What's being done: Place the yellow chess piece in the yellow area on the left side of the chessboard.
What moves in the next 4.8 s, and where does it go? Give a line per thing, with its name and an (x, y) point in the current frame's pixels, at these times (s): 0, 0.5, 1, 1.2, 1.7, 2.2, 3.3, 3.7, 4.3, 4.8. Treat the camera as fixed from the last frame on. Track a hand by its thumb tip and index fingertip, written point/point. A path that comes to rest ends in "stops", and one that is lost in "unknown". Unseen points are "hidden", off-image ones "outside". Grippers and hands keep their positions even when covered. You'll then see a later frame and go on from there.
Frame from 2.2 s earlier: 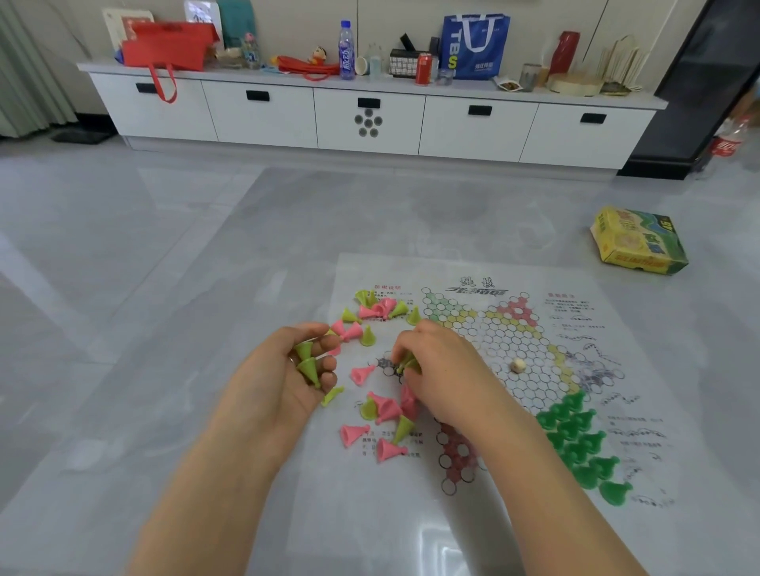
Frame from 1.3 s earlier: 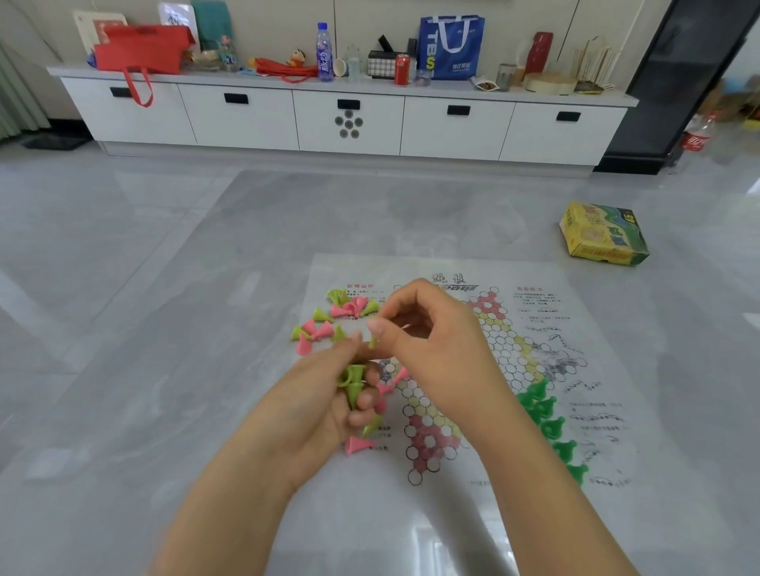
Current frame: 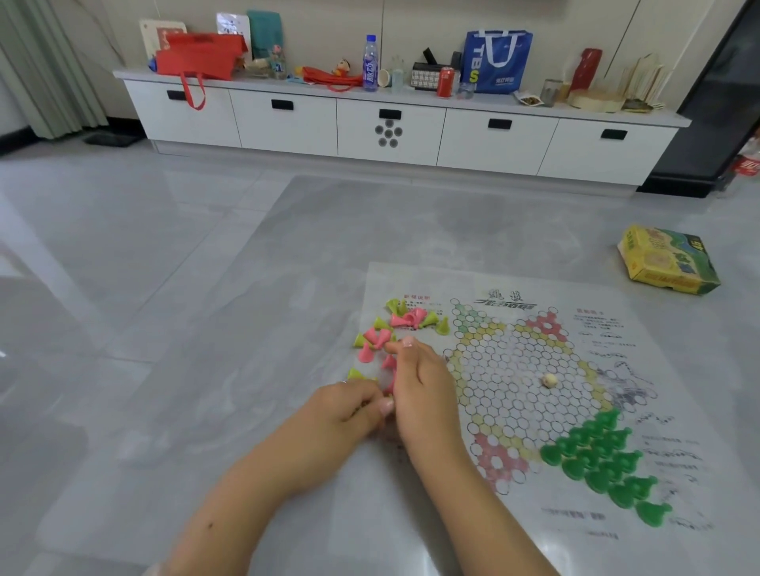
yellow-green cone piece: hidden hidden hidden hidden (472, 390) (422, 352) (404, 366) stops
yellow-green cone piece: hidden hidden hidden hidden hidden hidden hidden hidden (390, 363) (439, 347)
bunch of pink cone pieces: (389, 371) (341, 344) (365, 375) stops
left hand: (392, 395)/(379, 424) (335, 355)/(334, 393) (394, 360)/(391, 409) (423, 363)/(415, 412) (473, 351)/(468, 403) (325, 361)/(342, 349) (346, 351)/(364, 335) (369, 333)/(390, 352) (388, 333)/(410, 374) (370, 343)/(382, 343)
right hand: (409, 334)/(379, 344) (366, 321)/(331, 331) (394, 390)/(371, 346) (415, 391)/(403, 350) (459, 397)/(446, 392) (421, 350)/(419, 344) (403, 363)/(404, 362) (405, 346)/(390, 324) (391, 364)/(384, 355) (442, 339)/(438, 337)

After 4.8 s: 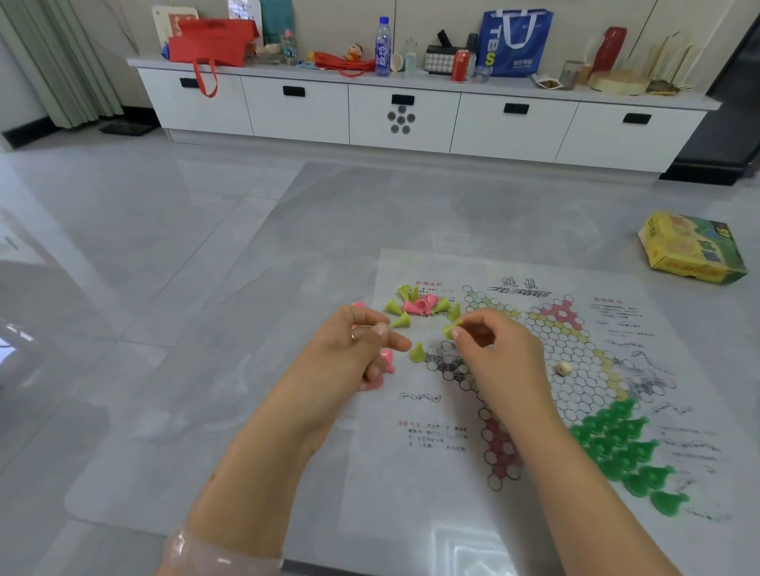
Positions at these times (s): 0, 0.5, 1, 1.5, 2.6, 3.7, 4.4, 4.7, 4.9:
yellow-green cone piece: (451, 333) (431, 347) (431, 347) hidden (432, 347) stops
yellow-green cone piece: hidden (357, 315) (365, 318) (404, 331) (478, 338) (486, 333) (483, 336) (459, 352) (444, 362)
left hand: (382, 327)/(393, 327) (363, 320)/(379, 308) (362, 322)/(381, 302) (402, 335)/(403, 333) (389, 381)/(371, 374) (352, 320)/(339, 329) (331, 321)/(331, 325) (340, 303)/(349, 335) (355, 300)/(371, 326)
right hand: (454, 325)/(450, 322) (436, 338)/(433, 338) (434, 339)/(433, 340) (407, 337)/(398, 328) (480, 331)/(479, 331) (487, 325)/(481, 324) (484, 329)/(484, 330) (464, 346)/(456, 346) (450, 353)/(442, 351)

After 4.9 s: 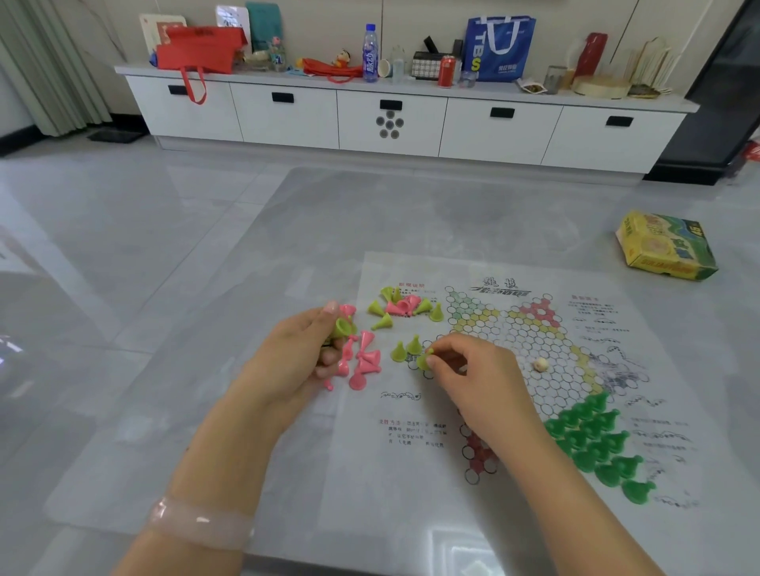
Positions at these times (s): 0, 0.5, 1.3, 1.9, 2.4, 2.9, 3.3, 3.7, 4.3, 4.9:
yellow-green cone piece: hidden (348, 321) (387, 343) (435, 311) (426, 339) stops
yellow-green cone piece: hidden hidden hidden hidden (347, 319) (346, 320) (359, 326) (396, 338) (424, 324) (442, 319)
left hand: (335, 302)/(350, 326) (344, 309)/(357, 313) (381, 331)/(386, 343) (373, 322)/(393, 328) (347, 326)/(369, 313) (342, 326)/(365, 312) (355, 330)/(367, 314) (393, 341)/(390, 335) (337, 300)/(353, 313) (313, 320)/(314, 314)
right hand: (429, 352)/(422, 350) (415, 352)/(414, 348) (389, 351)/(381, 323) (433, 315)/(430, 302) (432, 329)/(429, 326) (429, 334)/(427, 333) (432, 326)/(427, 312) (394, 343)/(387, 340) (422, 324)/(418, 321) (442, 318)/(439, 316)

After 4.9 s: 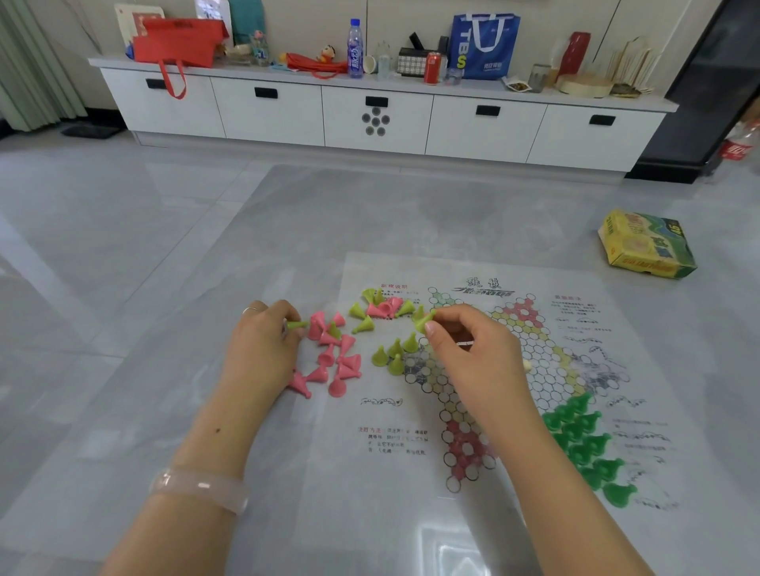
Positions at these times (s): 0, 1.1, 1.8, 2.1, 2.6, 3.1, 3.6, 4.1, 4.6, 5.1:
yellow-green cone piece: (424, 323) (412, 359) hidden hidden hidden (411, 359) stops
yellow-green cone piece: hidden hidden (366, 339) (380, 344) (405, 336) (430, 312) (442, 313) (422, 369) (412, 375) (412, 376)
left hand: (292, 324)/(294, 318) (312, 323)/(318, 321) (374, 340)/(380, 326) (381, 349)/(392, 314) (367, 327)/(383, 325) (317, 306)/(320, 298) (327, 313)/(328, 319) (317, 334)/(316, 345) (332, 321)/(323, 335) (336, 348)/(340, 335)
right hand: (423, 321)/(420, 320) (413, 350)/(412, 351) (379, 344)/(367, 327) (378, 346)/(371, 337) (404, 331)/(399, 333) (431, 305)/(432, 305) (445, 305)/(443, 306) (426, 358)/(420, 360) (412, 364)/(409, 361) (413, 365)/(410, 357)

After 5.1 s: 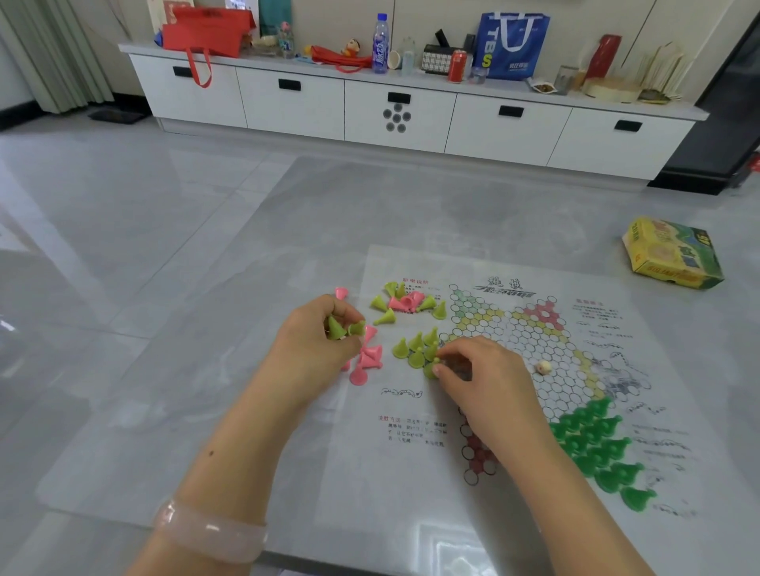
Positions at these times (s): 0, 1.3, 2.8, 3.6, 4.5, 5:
yellow-green cone piece: (355, 329) (473, 313) (459, 325) (446, 333) (446, 332) hidden
yellow-green cone piece: hidden hidden (342, 314) (339, 317) (348, 320) (381, 317)
left hand: (359, 337)/(365, 325) (350, 304)/(373, 315) (367, 302)/(370, 328) (362, 310)/(364, 322) (370, 316)/(376, 328) (407, 316)/(396, 332)
right hand: (434, 359)/(431, 350) (473, 308)/(467, 307) (464, 321)/(458, 318) (447, 328)/(445, 326) (446, 329)/(446, 325) (420, 311)/(408, 306)

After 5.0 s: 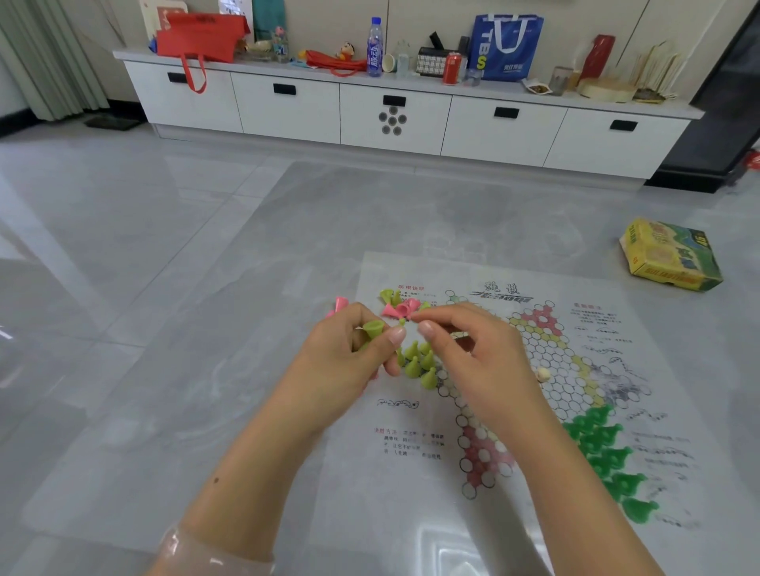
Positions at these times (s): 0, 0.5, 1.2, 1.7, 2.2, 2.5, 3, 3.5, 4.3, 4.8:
yellow-green cone piece: (375, 328) (415, 336) (449, 354) (444, 355) (444, 355) (444, 355) (444, 356) (444, 356) (444, 356) hidden
yellow-green cone piece: hidden hidden (372, 329) (372, 325) (377, 331) (396, 343) (431, 344) (453, 368) (445, 372) (448, 373)
yellow-green cone piece: hidden hidden hidden hidden hidden (380, 369) (400, 367) (387, 333) (385, 320) (407, 344)
left hand: (402, 327)/(391, 343) (408, 329)/(407, 335) (365, 298)/(391, 321) (364, 299)/(382, 326) (371, 311)/(382, 333) (391, 313)/(404, 349) (399, 322)/(415, 347) (392, 338)/(409, 326) (387, 317)/(408, 308) (412, 341)/(405, 336)
right hand: (416, 322)/(403, 317) (413, 341)/(405, 331) (453, 348)/(450, 345) (444, 352)/(443, 348) (448, 350)/(446, 338) (412, 340)/(402, 324) (434, 343)/(432, 338) (457, 361)/(451, 358) (446, 364)/(444, 361) (446, 344)/(439, 342)

